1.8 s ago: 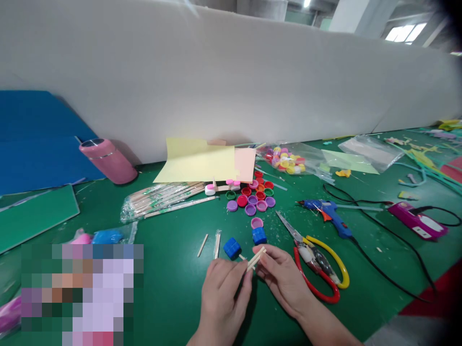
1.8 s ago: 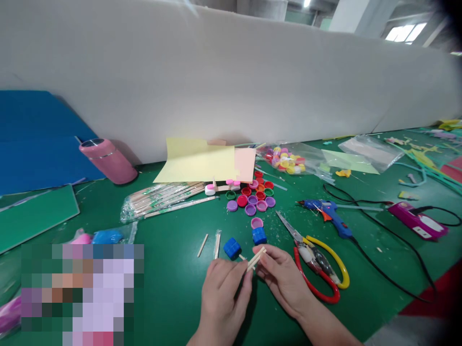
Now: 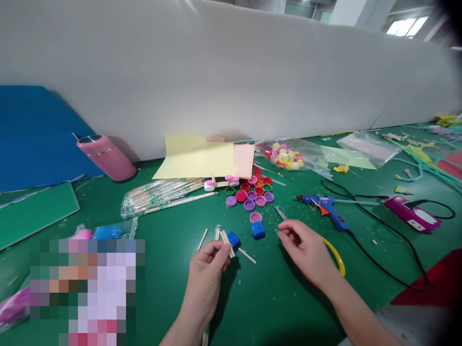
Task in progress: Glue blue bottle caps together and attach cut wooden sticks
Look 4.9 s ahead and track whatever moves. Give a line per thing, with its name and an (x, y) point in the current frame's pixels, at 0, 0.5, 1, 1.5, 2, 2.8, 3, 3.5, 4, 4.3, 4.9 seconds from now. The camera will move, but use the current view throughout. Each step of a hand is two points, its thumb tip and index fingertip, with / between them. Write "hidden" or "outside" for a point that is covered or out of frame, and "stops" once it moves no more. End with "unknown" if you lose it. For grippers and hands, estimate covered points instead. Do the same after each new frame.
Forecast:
bundle of short wooden sticks: (227, 244) (234, 248) (237, 251) (239, 252) stops
blue hot glue gun: (324, 207) (324, 207) (328, 200) (290, 238) (288, 239) (289, 238) (289, 237) (289, 240) (290, 239) (290, 239) (291, 243)
left hand: (231, 244)/(230, 252) (235, 247)/(237, 259) (239, 249)/(241, 261) stops
right hand: (282, 236)/(280, 231) (333, 218)/(336, 207) (330, 215)/(320, 211) (300, 263)/(290, 243) (298, 264)/(292, 256) (297, 264)/(295, 258) (297, 263)/(295, 258) (299, 264)/(294, 256) (300, 263)/(292, 253) (299, 263)/(292, 256) (300, 267)/(290, 253)

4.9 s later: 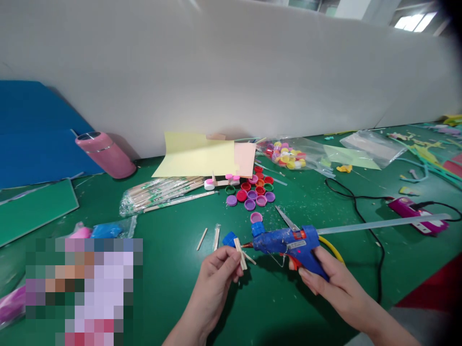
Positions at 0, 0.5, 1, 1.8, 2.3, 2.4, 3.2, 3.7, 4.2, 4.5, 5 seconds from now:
bundle of short wooden sticks: (240, 254) (239, 253) (240, 252) (239, 252) (239, 251) (239, 252) (236, 249) (237, 249) (237, 250) (233, 249) (230, 247)
blue hot glue gun: (293, 245) (294, 246) (295, 248) (297, 251) (298, 252) (298, 252) (299, 258) (299, 259) (320, 213) stops
left hand: (241, 252)/(242, 264) (241, 252)/(242, 264) (241, 252)/(242, 263) (239, 251)/(241, 262) (239, 250)/(241, 261) (239, 250)/(241, 261) (238, 248)/(240, 260) (237, 249)/(240, 260) (237, 249)/(239, 261) (233, 248)/(235, 261) (231, 247)/(234, 257)
right hand: (302, 270)/(291, 254) (302, 272)/(291, 258) (304, 274)/(295, 267) (306, 278)/(294, 266) (306, 280)/(295, 269) (305, 280)/(296, 269) (307, 284)/(296, 270) (308, 285)/(294, 265) (322, 231)/(318, 230) (324, 222)/(328, 217) (253, 258)/(250, 257)

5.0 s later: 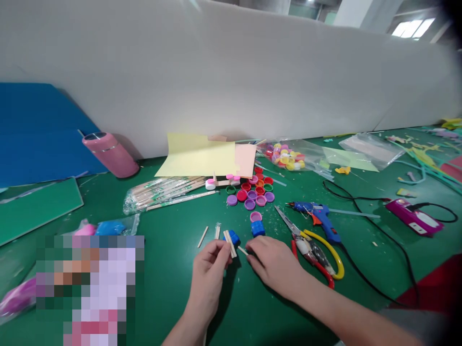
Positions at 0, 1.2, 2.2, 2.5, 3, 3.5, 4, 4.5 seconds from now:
bundle of short wooden sticks: (230, 244) (238, 255) stops
left hand: (231, 244)/(233, 254) (239, 251)/(238, 268) stops
right hand: (252, 255)/(249, 255) (240, 249)/(244, 251) stops

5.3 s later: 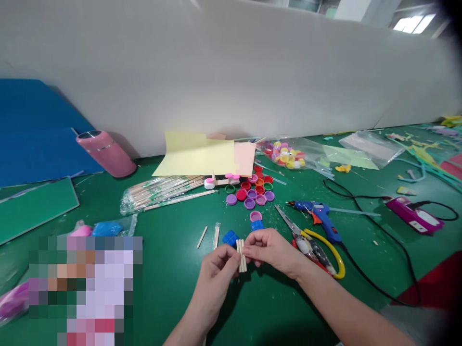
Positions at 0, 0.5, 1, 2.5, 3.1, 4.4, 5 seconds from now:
right hand: (241, 254)/(245, 255) (242, 255)/(245, 256) (243, 248)/(247, 253) (242, 250)/(247, 256) (242, 250)/(246, 256) (243, 252)/(245, 257) (248, 252)/(237, 247)

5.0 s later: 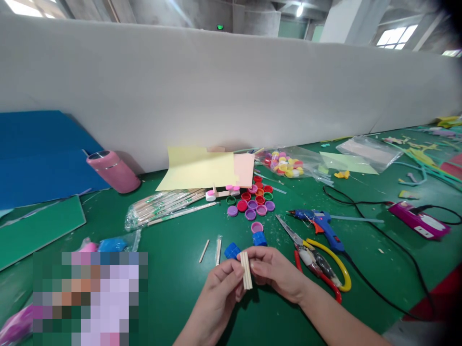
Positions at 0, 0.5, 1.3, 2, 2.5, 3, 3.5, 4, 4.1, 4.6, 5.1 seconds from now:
bundle of short wooden sticks: (246, 270) (248, 268) (248, 260) (254, 273) (249, 275) (249, 275) (244, 272) (240, 269) (241, 269) (244, 266) (243, 271)
left hand: (244, 267)/(244, 283) (242, 265)/(248, 276) (248, 273)/(251, 263) (249, 272)/(252, 287) (255, 275)/(249, 288) (254, 274)/(246, 289) (250, 271)/(244, 283) (243, 265)/(240, 279) (244, 266)/(240, 280) (250, 273)/(243, 286) (244, 266)/(240, 280)
right hand: (250, 265)/(239, 260) (251, 270)/(246, 264) (252, 268)/(247, 255) (256, 269)/(249, 269) (253, 252)/(243, 257) (264, 232)/(266, 249) (245, 263)/(238, 252) (237, 299)/(233, 250) (237, 297)/(233, 252) (241, 292)/(237, 251) (241, 299)/(236, 253)

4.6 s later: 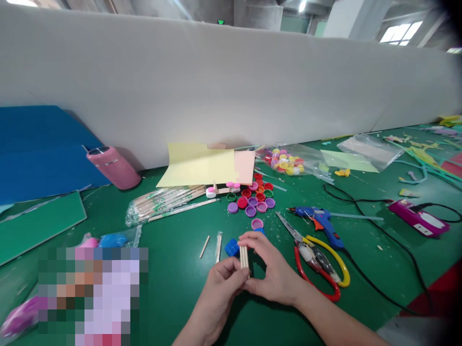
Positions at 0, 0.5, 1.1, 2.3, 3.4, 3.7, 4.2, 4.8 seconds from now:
bundle of short wooden sticks: (244, 261) (244, 266) (242, 268) (280, 309) (242, 269) (247, 266) (251, 228) (249, 233)
left hand: (250, 268)/(243, 280) (244, 261)/(240, 274) (245, 263)/(240, 274) (278, 293)/(285, 298) (243, 264)/(247, 273) (251, 264)/(257, 273) (242, 259)/(230, 232) (235, 257)/(236, 245)
right hand: (241, 286)/(237, 246) (241, 293)/(236, 249) (241, 302)/(235, 248) unknown

